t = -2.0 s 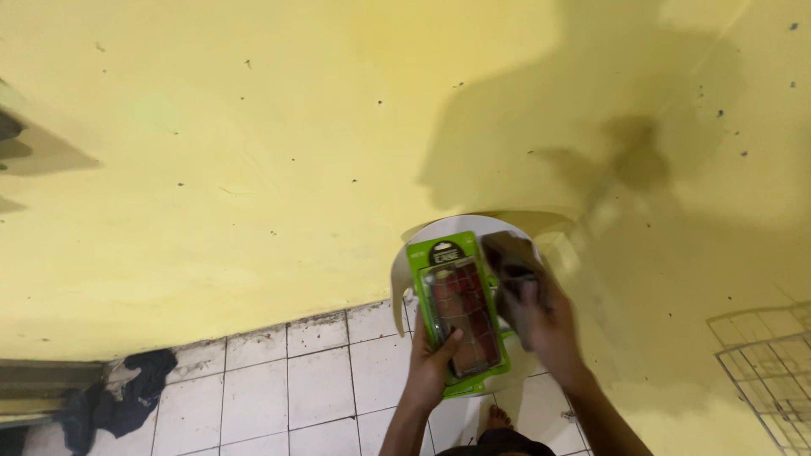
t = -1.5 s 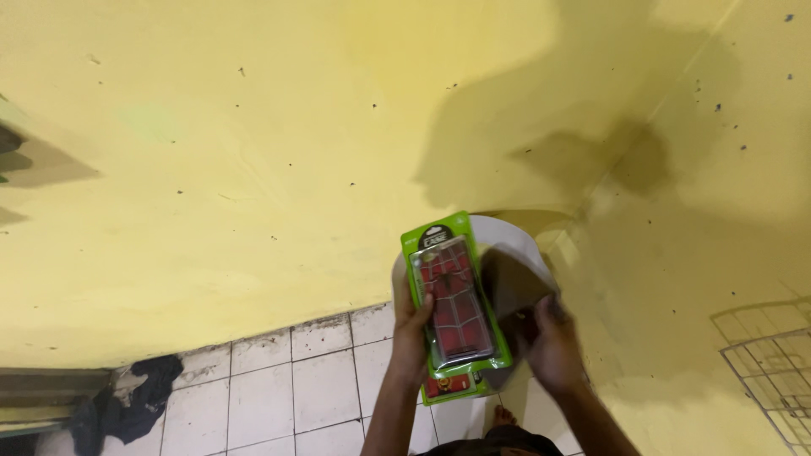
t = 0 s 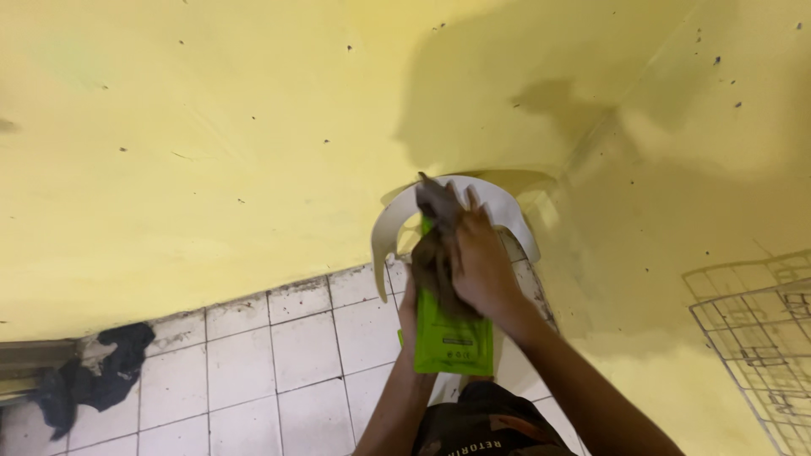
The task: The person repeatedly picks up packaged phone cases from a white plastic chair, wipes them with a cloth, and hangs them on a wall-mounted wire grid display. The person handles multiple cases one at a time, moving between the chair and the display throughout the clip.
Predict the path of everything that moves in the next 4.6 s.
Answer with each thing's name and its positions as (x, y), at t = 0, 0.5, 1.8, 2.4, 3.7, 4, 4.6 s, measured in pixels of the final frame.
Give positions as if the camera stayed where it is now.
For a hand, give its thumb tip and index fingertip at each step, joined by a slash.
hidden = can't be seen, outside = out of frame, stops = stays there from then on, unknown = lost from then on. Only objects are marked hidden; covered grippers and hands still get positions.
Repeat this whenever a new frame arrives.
red Spider-Man phone case in green package: (452, 301) (444, 311) (414, 372) outside outside hidden hidden
gray-brown wiping cloth: (438, 247) (435, 283) (438, 329) stops
left hand: (409, 268)/(441, 244) (423, 300)/(438, 280) (392, 352)/(397, 332) outside outside unknown
right hand: (445, 238)/(443, 197) (441, 290)/(441, 257) (418, 335)/(418, 340) (164, 425)/(174, 427) outside unknown

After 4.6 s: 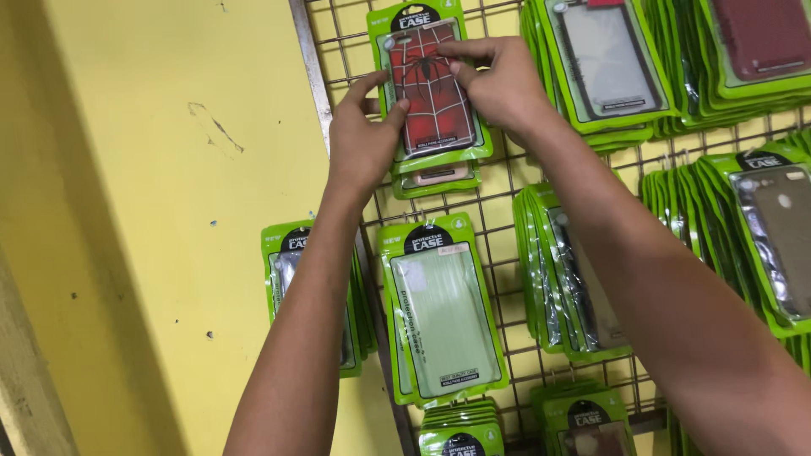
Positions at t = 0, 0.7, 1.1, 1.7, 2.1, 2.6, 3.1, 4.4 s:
red Spider-Man phone case in green package: (428, 84) (428, 94) (432, 147) hidden hidden hidden hidden hidden
left hand: (404, 108)/(380, 75) (419, 147)/(396, 94) (442, 232)/(428, 194) outside outside outside outside outside
right hand: (449, 64)/(437, 46) (455, 104)/(445, 69) (523, 223)/(513, 197) outside unknown

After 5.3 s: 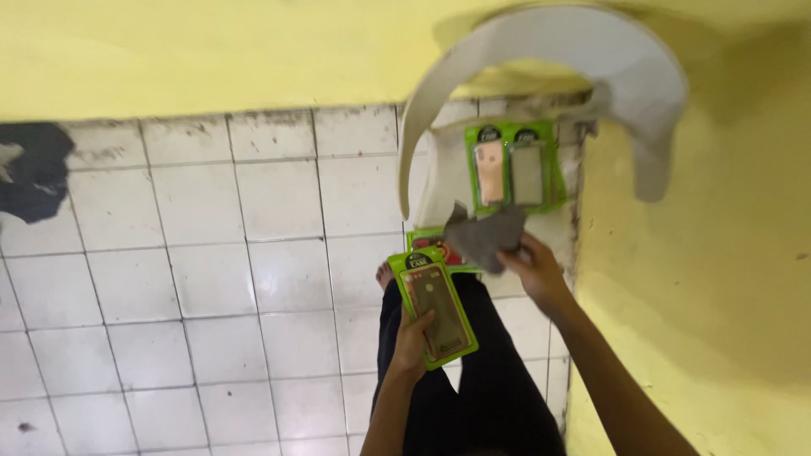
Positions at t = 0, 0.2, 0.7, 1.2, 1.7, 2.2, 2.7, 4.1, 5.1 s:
gray-brown wiping cloth: (485, 237) (464, 301) (463, 296) (440, 213) (482, 260) (564, 227) (357, 378) (503, 204) (503, 204)
smoky red-edged phone case in green package: (433, 308) (448, 295) (447, 321) (455, 339) (327, 254) (480, 395) (339, 276) (477, 319) outside
left hand: (430, 314)/(423, 290) (440, 301)/(456, 287) (424, 302)/(475, 282) (406, 301)/(478, 263) (245, 268)/(320, 200) (396, 342)/(517, 288) (230, 264)/(340, 199) (451, 305)/(447, 291) outside
right hand: (502, 256)/(501, 240) (495, 316)/(491, 292) (446, 367)/(493, 272) (429, 299)/(438, 206) (489, 325)/(479, 270) (501, 394)/(512, 212) outside/(314, 408) (507, 260)/(495, 266) outside

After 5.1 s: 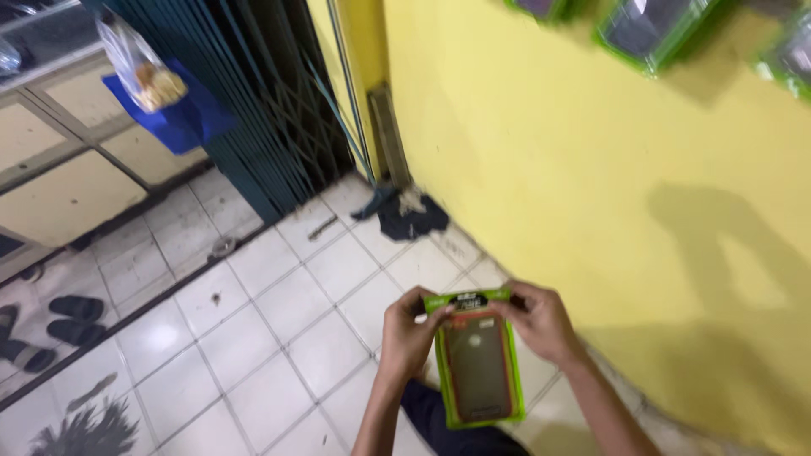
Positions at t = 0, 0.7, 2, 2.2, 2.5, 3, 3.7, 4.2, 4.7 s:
smoky red-edged phone case in green package: (475, 360) (410, 39) hidden hidden hidden outside hidden hidden hidden
left hand: (451, 303)/(444, 304) (393, 1)/outside unknown
right hand: (494, 303)/(493, 297) (427, 47)/outside unknown

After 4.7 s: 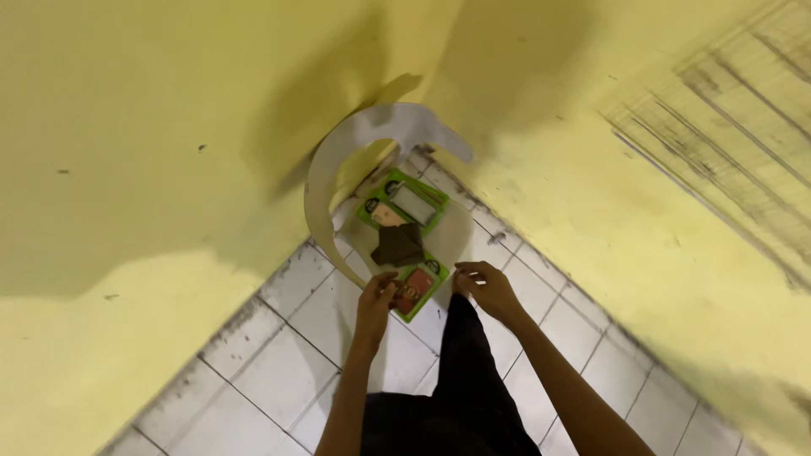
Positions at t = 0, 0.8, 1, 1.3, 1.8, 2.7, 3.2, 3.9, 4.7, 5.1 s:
gray-brown wiping cloth: (399, 244) (399, 244) (399, 244) (399, 211) (456, 208) (426, 199) (436, 193) (422, 261) (462, 178) (422, 200)
translucent white phone case in green package: (412, 200) (422, 184) (416, 240) (422, 264) (456, 263) (370, 242) (439, 252) (390, 238) (466, 230) (460, 241)
left hand: (391, 283)/(396, 272) (422, 241)/(413, 240) (422, 236)/(412, 237) (424, 263)/(416, 266) (454, 266)/(442, 257) (347, 242)/(326, 229) (416, 247)/(443, 226) (363, 271)/(371, 210) (467, 228)/(430, 235) (460, 240)/(439, 252)
right hand: (464, 279)/(460, 266) (427, 195)/(433, 188) (433, 229)/(433, 229) (410, 213)/(425, 198) (468, 219)/(460, 190) (455, 214)/(455, 221) (453, 227)/(456, 163) (459, 308)/(423, 273) (466, 182)/(456, 186) (434, 201)/(435, 200)

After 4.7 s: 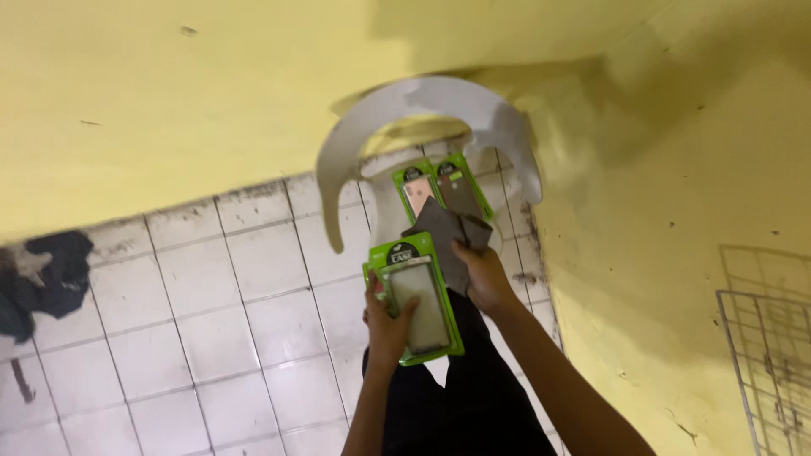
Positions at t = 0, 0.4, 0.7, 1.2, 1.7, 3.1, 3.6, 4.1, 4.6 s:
gray-brown wiping cloth: (450, 238) (425, 213) (418, 201) (418, 201) (418, 201) hidden hidden hidden hidden
translucent white phone case in green package: (416, 299) (418, 294) (414, 297) (301, 394) outside hidden hidden hidden hidden
left hand: (415, 299)/(374, 272) (415, 295)/(387, 289) (407, 301)/(382, 292) (305, 394)/(271, 376) outside unknown
right hand: (458, 244)/(448, 237) (439, 223)/(445, 221) (440, 247)/(433, 245) (277, 347)/(289, 330) outside unknown

